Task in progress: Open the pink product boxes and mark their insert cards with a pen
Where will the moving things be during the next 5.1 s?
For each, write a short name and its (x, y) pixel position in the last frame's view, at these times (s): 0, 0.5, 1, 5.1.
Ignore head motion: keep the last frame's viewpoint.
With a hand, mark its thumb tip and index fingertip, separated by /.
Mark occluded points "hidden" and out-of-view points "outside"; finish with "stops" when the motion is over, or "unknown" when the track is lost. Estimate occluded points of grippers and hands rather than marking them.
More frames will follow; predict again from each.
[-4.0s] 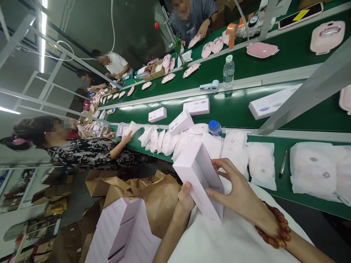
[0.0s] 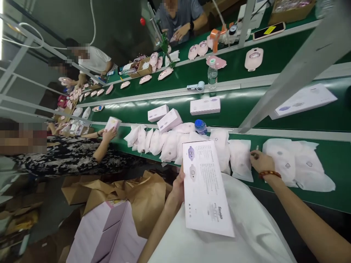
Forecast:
pink product box: hidden hidden (219, 189) (177, 123)
slim clear pen: hidden (264, 203) (264, 196) (256, 161)

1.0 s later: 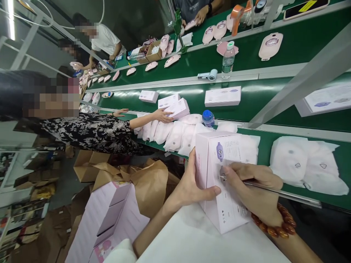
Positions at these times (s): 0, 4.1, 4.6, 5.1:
pink product box: (222, 180) (185, 110) stops
pink product box: hidden (195, 160) (194, 163) (188, 163)
slim clear pen: (270, 190) (264, 157) stops
right hand: (223, 168)/(240, 191) (211, 149)/(212, 152) (206, 154)/(206, 153) (198, 168)/(198, 153)

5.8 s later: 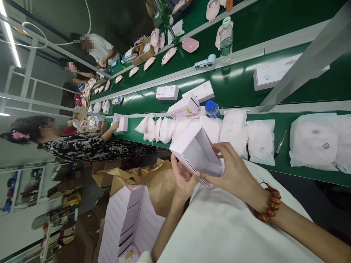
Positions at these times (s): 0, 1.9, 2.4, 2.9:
pink product box: (196, 153) (210, 168) (208, 146) (221, 159)
slim clear pen: (281, 142) (281, 142) (282, 137) (284, 132)
right hand: (198, 170)/(207, 149) (240, 170)/(218, 158) (267, 126)/(261, 130) (280, 122)/(281, 128)

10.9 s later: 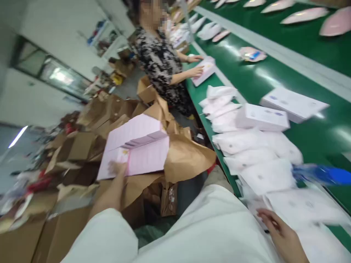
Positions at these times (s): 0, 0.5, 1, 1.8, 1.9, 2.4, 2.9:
pink product box: hidden (126, 156) (121, 161) (273, 211) (259, 205) (268, 206) (267, 211)
right hand: (258, 215)/(255, 214) (242, 196)/(236, 194) (247, 200)/(242, 198) (276, 221)/(282, 194) (278, 215)/(265, 196) (312, 225)/(292, 217) (305, 220)/(282, 212)

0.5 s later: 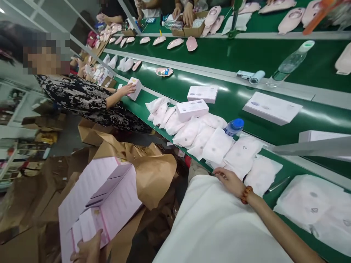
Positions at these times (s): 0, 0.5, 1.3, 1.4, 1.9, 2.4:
pink product box: (92, 225) (88, 237) (222, 174) (215, 176) (219, 172) (221, 177)
left hand: (110, 212)/(88, 216) (98, 225)/(82, 228) (193, 180)/(185, 157) (189, 174)/(203, 157) (227, 202)/(216, 172) unknown
right hand: (215, 175)/(212, 176) (219, 175)/(217, 176) (227, 179)/(223, 156) (227, 174)/(217, 165) (239, 167)/(234, 168) (235, 166)/(229, 169)

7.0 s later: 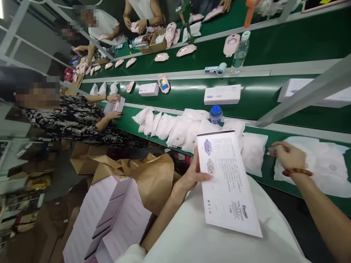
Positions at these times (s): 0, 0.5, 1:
pink product box: (226, 181) (248, 187) (248, 188)
slim clear pen: (273, 150) (302, 205) (307, 207)
left hand: (211, 176)/(207, 141) (248, 208)/(209, 141) (251, 210)/(208, 144)
right hand: (272, 137)/(273, 145) (269, 186)/(254, 181) (247, 177)/(273, 205)

